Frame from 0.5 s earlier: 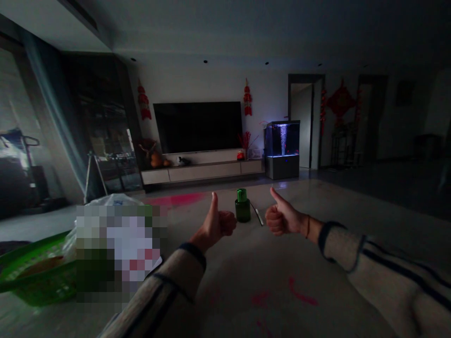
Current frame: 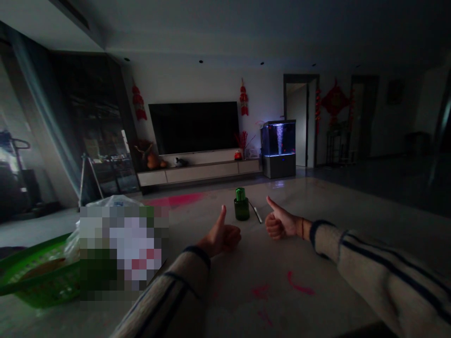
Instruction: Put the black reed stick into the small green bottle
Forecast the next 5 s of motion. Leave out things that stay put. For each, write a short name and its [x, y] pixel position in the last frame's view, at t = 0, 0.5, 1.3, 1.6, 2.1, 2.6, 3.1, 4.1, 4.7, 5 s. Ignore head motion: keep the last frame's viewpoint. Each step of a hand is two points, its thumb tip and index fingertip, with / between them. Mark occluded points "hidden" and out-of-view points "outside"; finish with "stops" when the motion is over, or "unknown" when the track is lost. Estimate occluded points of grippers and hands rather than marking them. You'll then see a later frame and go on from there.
small green glass bottle: [242, 209] [242, 209] [242, 212] [241, 211] [235, 196] [218, 214] [215, 219] [223, 223] stops
green bottle cap: [240, 193] [240, 193] [241, 195] [242, 194] [238, 176] [217, 190] [221, 197] [230, 205] stops
left hand: [226, 206]/[229, 235] [222, 213]/[225, 220] [224, 217]/[227, 223] [224, 218]/[227, 224] [228, 212]/[223, 211] [208, 212]/[223, 211] [204, 218]/[216, 217] [210, 221]/[223, 226] stops
right hand: [268, 198]/[279, 220] [245, 184]/[246, 186] [234, 206]/[241, 198] [234, 204]/[239, 198] [228, 188]/[234, 185] [207, 206]/[210, 197] [219, 184]/[225, 195] [230, 205]/[228, 200] [228, 198]/[228, 192] [233, 206]/[226, 181]

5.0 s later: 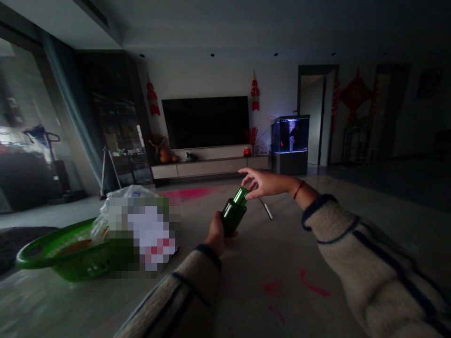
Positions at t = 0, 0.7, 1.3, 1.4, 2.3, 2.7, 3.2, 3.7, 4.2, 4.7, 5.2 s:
green bottle cap: [242, 196] [244, 197] [244, 197] [243, 197] [245, 197] [246, 196] [246, 196] [249, 191] [261, 181] [283, 200] [288, 200]
right hand: [245, 199]/[238, 174] [242, 191]/[241, 182] [241, 190]/[245, 193] [243, 194]/[243, 192] [244, 193]/[245, 192] [243, 190]/[242, 187] [250, 196]/[243, 191] [256, 193]/[246, 185] [268, 188]/[261, 177] [290, 208]/[281, 201] [294, 210]/[286, 204]

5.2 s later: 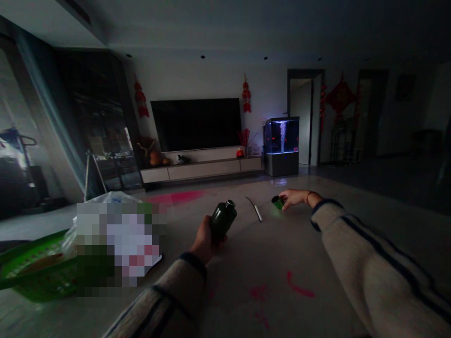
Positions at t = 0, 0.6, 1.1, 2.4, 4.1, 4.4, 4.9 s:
small green glass bottle: [223, 220] [225, 220] [224, 220] [223, 215] [231, 216] stops
right hand: [284, 212]/[277, 206] [279, 214]/[272, 205] [286, 215]/[285, 211] [226, 216]/[222, 204] [234, 232]/[231, 220] [244, 214]/[245, 215] [263, 221]/[262, 216]

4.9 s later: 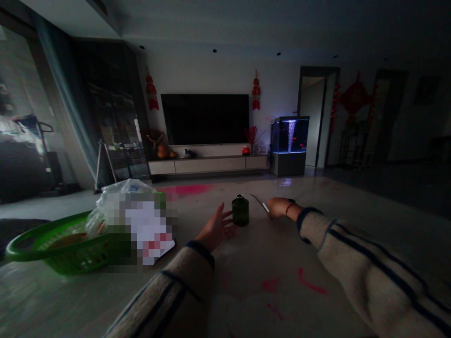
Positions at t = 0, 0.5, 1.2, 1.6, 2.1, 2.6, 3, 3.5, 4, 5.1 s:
black reed stick: [260, 204] [254, 211] stops
short white stick: [266, 208] [259, 204] [249, 185] [245, 186] [239, 191] [236, 198] [237, 197] [237, 197] [238, 196] hidden
right hand: [271, 217]/[270, 213] [267, 201]/[267, 201] [255, 175]/[252, 173] [251, 178]/[248, 175] [244, 183]/[242, 182] [239, 197]/[240, 197] [241, 193]/[242, 196] [240, 196]/[242, 196] [241, 196]/[240, 197] [258, 215]/[261, 213]

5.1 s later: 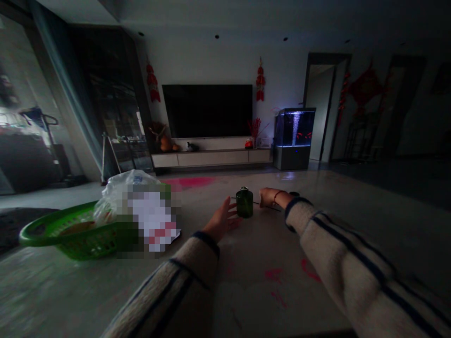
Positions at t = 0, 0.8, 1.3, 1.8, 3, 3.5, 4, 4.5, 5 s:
black reed stick: [256, 204] [240, 168] [241, 183] [242, 186] [248, 170] [260, 158] [252, 163] [247, 176] [250, 178]
left hand: [229, 197]/[239, 204] [228, 197]/[237, 204] [220, 191]/[220, 192] [225, 195]/[224, 195] [235, 196]/[233, 196] [241, 210]/[231, 200] [243, 213]/[236, 202] [244, 213]/[237, 202] [240, 212]/[234, 204]
right hand: [261, 208]/[263, 205] [255, 175]/[250, 173] [261, 180]/[256, 180] [261, 181]/[256, 181] [249, 168]/[246, 168] [262, 148]/[261, 149] [249, 164]/[248, 165] [242, 182]/[246, 184] [244, 203]/[244, 196]

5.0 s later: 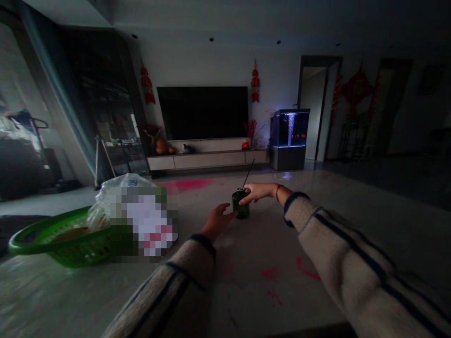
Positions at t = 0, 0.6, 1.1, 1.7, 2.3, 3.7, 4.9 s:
small green glass bottle: [241, 205] [241, 205] [240, 198] [239, 190] stops
black reed stick: [246, 179] [247, 179] [245, 175] [244, 172] [245, 173] [244, 174] [239, 173]
left hand: [237, 213]/[231, 206] [231, 218]/[229, 210] [230, 219]/[229, 217] stops
right hand: [241, 205]/[241, 197] [240, 220]/[238, 205] [238, 212]/[238, 202] [236, 203]/[237, 196] stops

